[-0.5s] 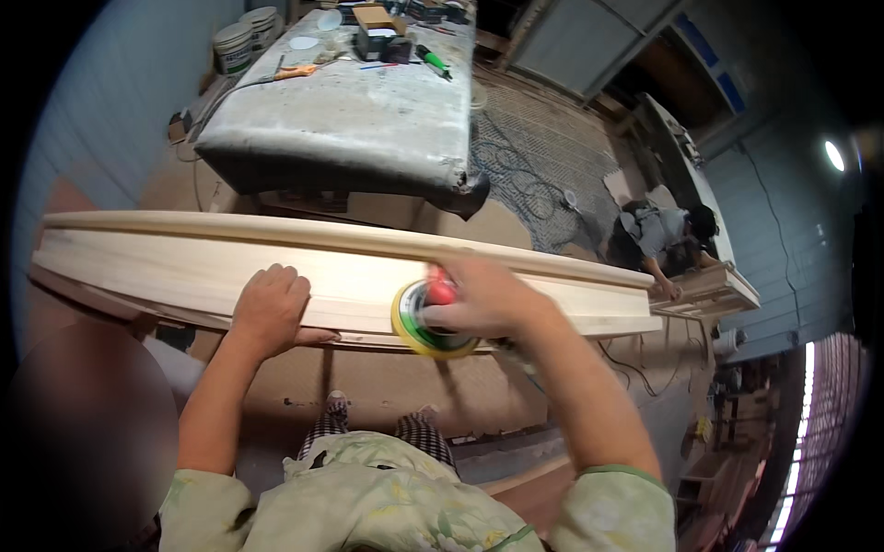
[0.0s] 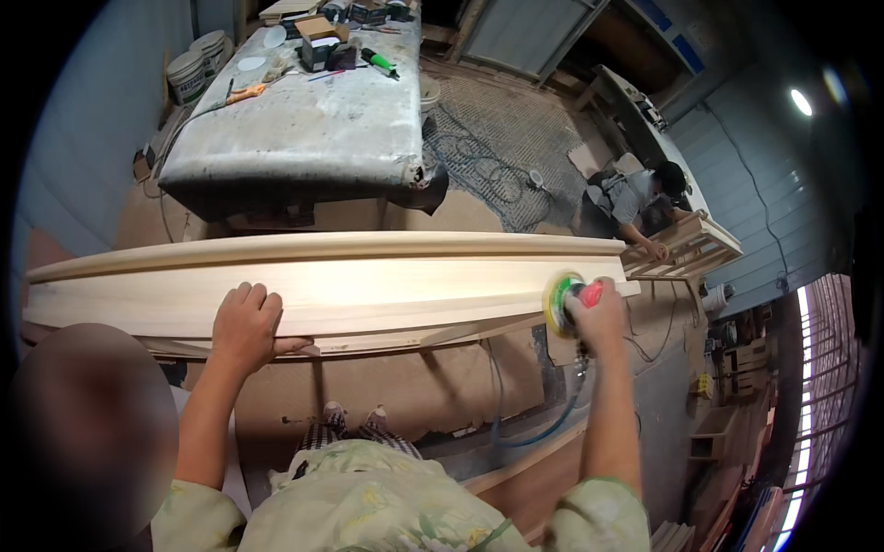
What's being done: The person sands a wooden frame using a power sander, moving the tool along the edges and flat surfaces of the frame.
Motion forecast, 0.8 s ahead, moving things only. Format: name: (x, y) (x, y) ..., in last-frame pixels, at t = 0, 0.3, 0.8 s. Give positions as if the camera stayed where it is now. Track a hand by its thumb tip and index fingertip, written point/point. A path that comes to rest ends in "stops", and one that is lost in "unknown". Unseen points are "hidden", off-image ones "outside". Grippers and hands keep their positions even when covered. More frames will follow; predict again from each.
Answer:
red, green and yellow power sander: (572, 301) (492, 314) (359, 318)
left hand: (301, 344)/(266, 316) (290, 348)/(251, 323) (267, 340)/(235, 316)
right hand: (564, 304)/(591, 286) (481, 336)/(510, 314) (369, 352)/(369, 301)

